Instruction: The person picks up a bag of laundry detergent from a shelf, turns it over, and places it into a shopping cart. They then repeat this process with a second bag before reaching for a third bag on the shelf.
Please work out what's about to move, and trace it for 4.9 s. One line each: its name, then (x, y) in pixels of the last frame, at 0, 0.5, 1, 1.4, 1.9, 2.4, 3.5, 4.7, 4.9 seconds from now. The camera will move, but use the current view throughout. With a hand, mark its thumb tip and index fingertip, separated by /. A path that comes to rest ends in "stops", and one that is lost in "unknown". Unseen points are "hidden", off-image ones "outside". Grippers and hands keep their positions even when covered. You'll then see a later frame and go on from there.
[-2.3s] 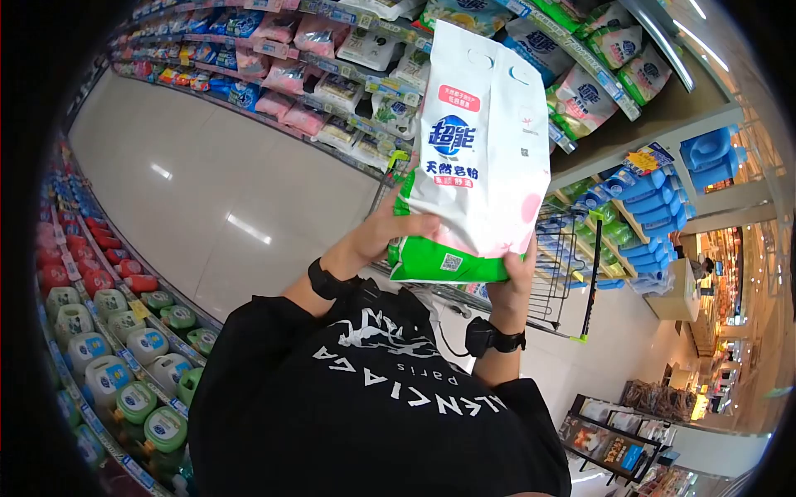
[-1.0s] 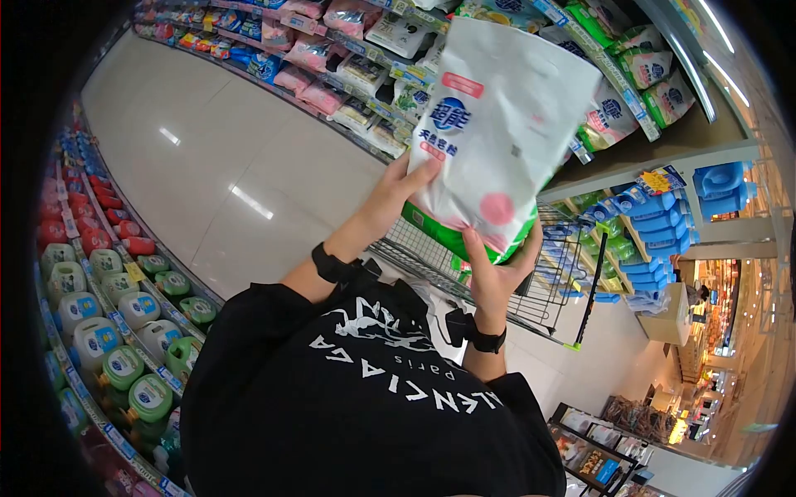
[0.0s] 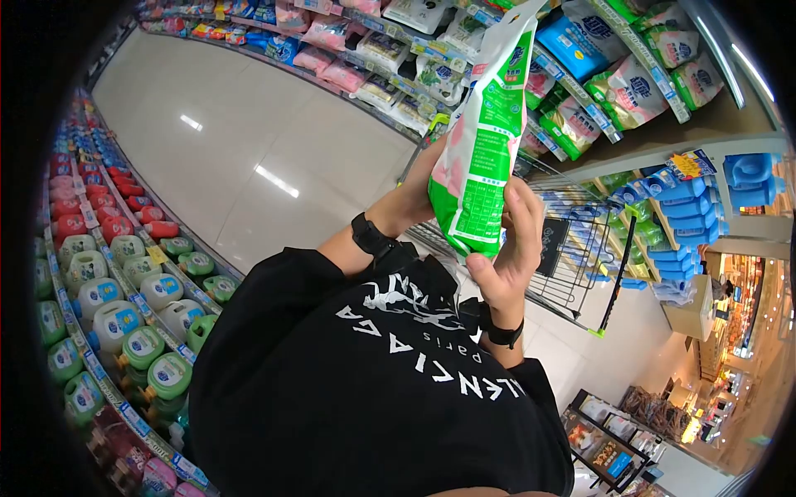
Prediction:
white and green detergent bag with pink circles: (485, 139) (517, 129) (547, 163) (545, 153) (544, 137) (542, 114) (649, 114) (676, 53) (676, 53)
left hand: (452, 133)/(494, 145) (452, 121)/(484, 125) (521, 225)/(528, 171) (516, 219)/(524, 169) (499, 166)/(508, 142) (550, 163)/(546, 139) (628, 142)/(619, 91) (664, 58)/(667, 48) (595, 104)/(597, 93)
right hand: (465, 255)/(502, 187) (534, 218)/(564, 189) (485, 202)/(499, 180) (511, 193)/(504, 178) (548, 189)/(543, 173) (533, 175)/(561, 153) (644, 162)/(646, 155) (690, 98)/(696, 97) (646, 156)/(651, 153)

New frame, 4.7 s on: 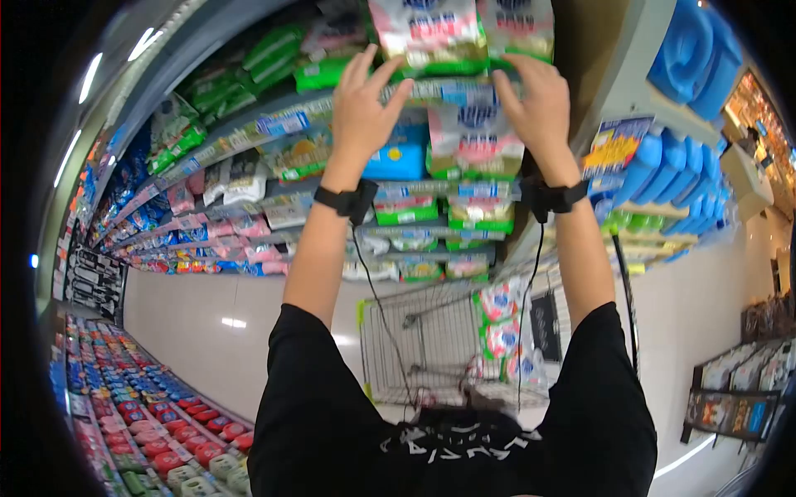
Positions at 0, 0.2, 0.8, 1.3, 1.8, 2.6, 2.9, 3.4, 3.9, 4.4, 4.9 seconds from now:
white and green detergent bag with rose print: (522, 368) (522, 368) (517, 362) (515, 363) (517, 360) (489, 340) (455, 377) (374, 409) (352, 464) (341, 471) (340, 458)
left hand: (409, 87)/(399, 64) (416, 242)/(410, 224) (434, 385)/(431, 378) (428, 385)/(425, 382) (432, 387)/(429, 384) (431, 393)/(427, 386) (427, 394)/(416, 372) (366, 414)/(365, 400) (352, 482)/(341, 441) (330, 482)/(332, 451) (318, 462)/(328, 441)
right hand: (504, 82)/(510, 65) (531, 230)/(535, 218) (523, 350)/(532, 350) (518, 347)/(528, 352) (521, 339)/(532, 342) (493, 347)/(491, 343) (472, 374)/(470, 370) (408, 448)/(418, 426) (394, 473)/(408, 439) (395, 474)/(400, 447) (377, 473)/(393, 443)

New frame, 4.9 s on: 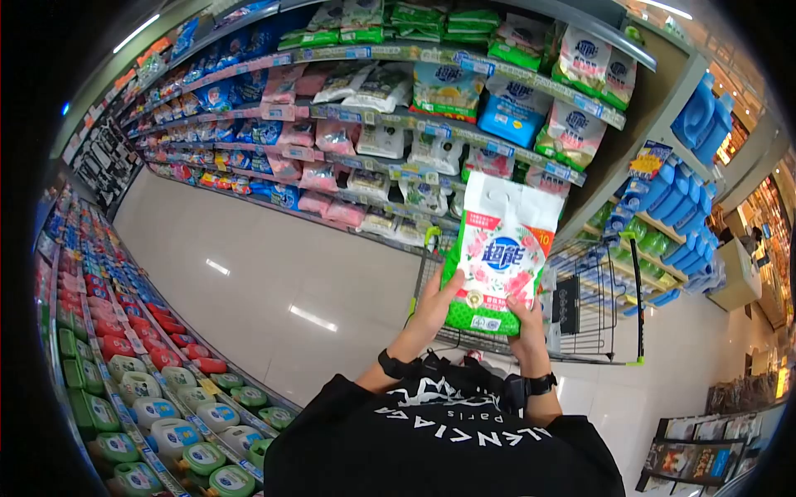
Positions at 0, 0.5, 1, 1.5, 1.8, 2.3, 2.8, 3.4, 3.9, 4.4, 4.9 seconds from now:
white and green detergent bag with rose print: (501, 255) (509, 232) (476, 238) (556, 249) (563, 258) (563, 292) (543, 297) (373, 311) (316, 299) (311, 231) (275, 209)
left hand: (460, 272)/(465, 262) (489, 308)/(453, 255) (440, 274)/(487, 258) (509, 289)/(517, 272) (554, 322)/(539, 285) (566, 362)/(550, 331) (529, 364)/(518, 342) (334, 345)/(348, 336) (298, 350)/(291, 319) (287, 285)/(264, 259) (235, 242)/(272, 212)
right hand: (508, 299)/(517, 281) (503, 294)/(529, 267) (510, 307)/(541, 268) (566, 306)/(571, 273) (569, 329)/(591, 281) (578, 326)/(569, 300) (559, 331)/(551, 307) (409, 361)/(419, 328) (352, 336)/(369, 310) (339, 268)/(355, 247) (317, 277)/(320, 238)

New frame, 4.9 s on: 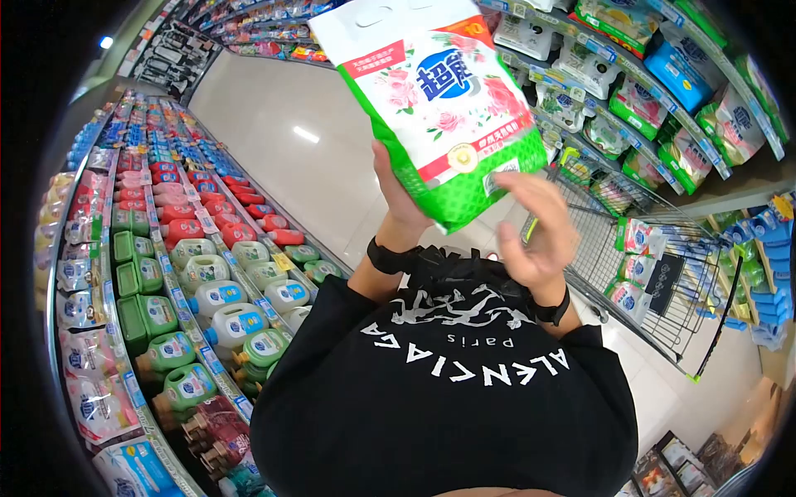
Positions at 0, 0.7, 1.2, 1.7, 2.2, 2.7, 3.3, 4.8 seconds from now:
white and green detergent bag with rose print: (438, 102) (491, 60) (451, 16) (448, 5) outside outside outside outside
left hand: (369, 143)/(426, 103) (404, 65)/(474, 59) (391, 23)/(438, 18) (395, 3)/(441, 6) outside outside outside outside
right hand: (498, 218)/(522, 173) (529, 125)/(567, 101) (494, 51)/(524, 44) (479, 35)/(513, 33) (539, 22)/(562, 30) (569, 26)/(589, 34) (588, 11)/(618, 19) (593, 3)/(603, 7)

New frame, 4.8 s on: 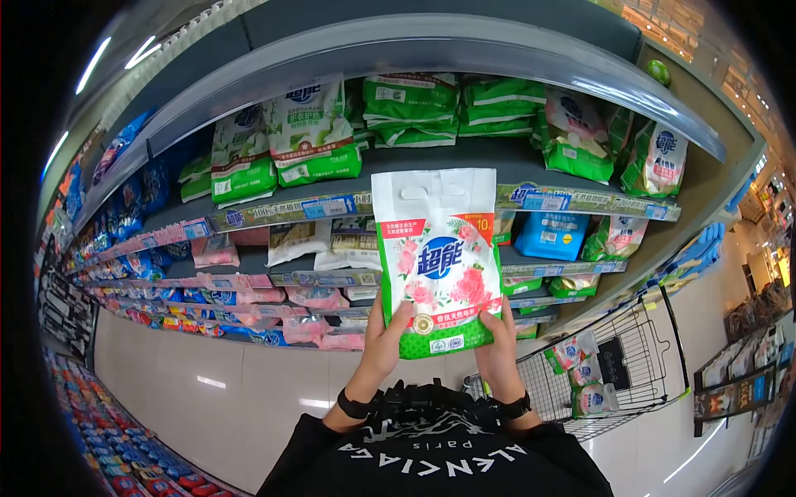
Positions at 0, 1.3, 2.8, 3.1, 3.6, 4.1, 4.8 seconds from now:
white and green detergent bag with rose print: (438, 263) (437, 249) (449, 303) (445, 334) (441, 357) (447, 367) (411, 430)
left hand: (407, 303)/(402, 279) (415, 288)/(405, 272) (412, 324)/(421, 318) (419, 357)/(423, 358) (442, 407)/(430, 378) (440, 418)/(433, 399) (407, 476)/(401, 442)
right hand: (485, 314)/(486, 288) (483, 292)/(483, 276) (497, 325)/(482, 320) (478, 352)/(472, 343) (468, 384)/(464, 363) (468, 406)/(465, 380) (429, 462)/(429, 423)

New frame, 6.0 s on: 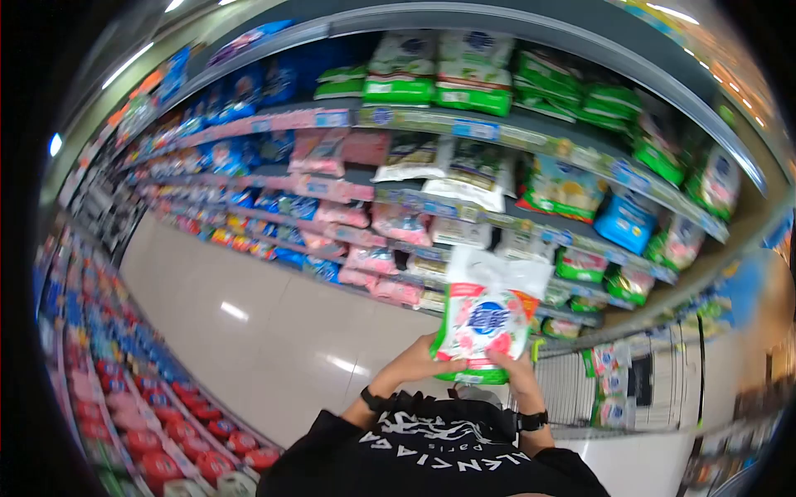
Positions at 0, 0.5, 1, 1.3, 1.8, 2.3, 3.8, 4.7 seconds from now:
white and green detergent bag with rose print: (489, 314) (514, 254) (490, 258) (429, 265) (347, 281) (342, 242) (408, 179) (400, 177)
left hand: (464, 366)/(464, 342) (490, 282)/(484, 282) (452, 281)/(453, 271) (384, 289)/(397, 280) (313, 278)/(326, 269) (316, 237)/(324, 236) (319, 79)/(323, 79) (316, 94)/(316, 85)
right hand: (490, 355)/(495, 333) (518, 289)/(520, 269) (489, 293)/(500, 269) (433, 303)/(450, 284) (351, 305)/(371, 283) (344, 257)/(357, 240) (394, 185)/(405, 181) (386, 188)/(396, 185)

